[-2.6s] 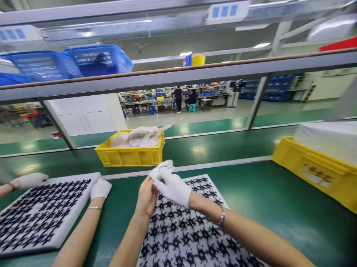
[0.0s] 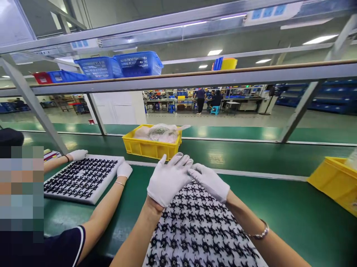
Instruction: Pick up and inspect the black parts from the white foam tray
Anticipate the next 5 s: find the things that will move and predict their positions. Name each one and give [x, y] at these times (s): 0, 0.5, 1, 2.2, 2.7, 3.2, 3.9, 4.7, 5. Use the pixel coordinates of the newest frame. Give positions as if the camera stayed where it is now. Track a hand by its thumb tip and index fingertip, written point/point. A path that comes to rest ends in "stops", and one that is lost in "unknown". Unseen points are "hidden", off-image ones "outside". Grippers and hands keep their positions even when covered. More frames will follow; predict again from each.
left hand: [192, 177]/[199, 161] [182, 159]/[186, 150] [166, 150]/[167, 144] [182, 178]/[185, 179] unknown
right hand: [190, 168]/[190, 172] [164, 184]/[167, 180] [162, 191]/[162, 192] [197, 179]/[198, 188] [171, 186]/[175, 186] [174, 188]/[177, 193] [195, 185]/[200, 195] [186, 186]/[187, 187] [179, 179]/[182, 186]

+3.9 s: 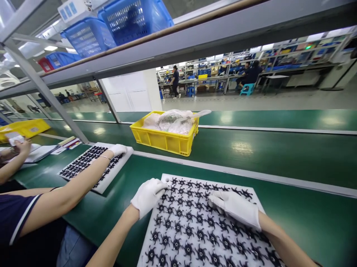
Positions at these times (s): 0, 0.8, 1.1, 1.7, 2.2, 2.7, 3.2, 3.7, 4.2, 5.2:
black plastic impeller part: hidden hidden [162, 189] [183, 179] [188, 191] [194, 198] [191, 202] stops
left hand: [165, 190]/[170, 188] [161, 197]/[156, 198] [159, 187]/[159, 187] [171, 177]/[176, 172] [184, 195]/[185, 185] [191, 212]/[189, 184] [187, 206]/[188, 188] [190, 209]/[188, 187] [188, 207]/[187, 187] [191, 216]/[189, 189]
right hand: [210, 195]/[217, 208] [198, 195]/[199, 195] [187, 186]/[191, 194] [183, 181]/[182, 174] [190, 196]/[185, 186] [195, 202]/[190, 191] [193, 208]/[187, 197] [189, 210]/[185, 196] [190, 209]/[185, 196] [193, 210]/[187, 198]

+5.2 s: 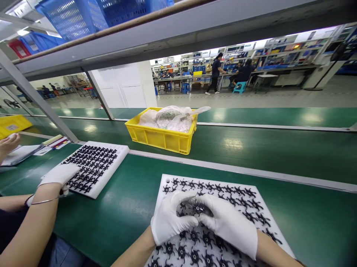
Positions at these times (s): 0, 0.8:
black plastic impeller part: [199, 208] [179, 197]
left hand: [199, 223]/[195, 193] [176, 199]/[180, 189]
right hand: [199, 215]/[192, 201] [204, 207]/[207, 206]

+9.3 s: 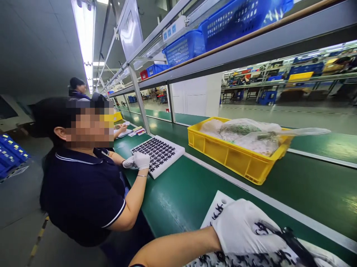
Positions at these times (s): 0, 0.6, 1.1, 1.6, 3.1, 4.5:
black plastic impeller part: [294, 245] outside outside outside outside outside
left hand: [294, 252]/[293, 237] [291, 261]/[303, 266] outside outside outside outside/[267, 265]

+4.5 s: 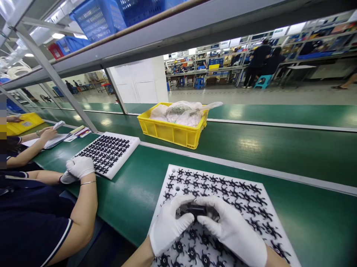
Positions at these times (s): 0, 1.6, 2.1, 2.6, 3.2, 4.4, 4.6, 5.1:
black plastic impeller part: [196, 211] [175, 185] hidden hidden hidden hidden hidden hidden
black plastic impeller part: hidden hidden hidden hidden hidden [188, 191] [188, 190] [192, 175]
left hand: [194, 214]/[194, 197] [179, 187]/[182, 176] [180, 188]/[184, 181] [179, 197]/[184, 183] [179, 199]/[182, 188] [183, 189]/[182, 193] [183, 188]/[181, 193] [187, 172]/[189, 171]

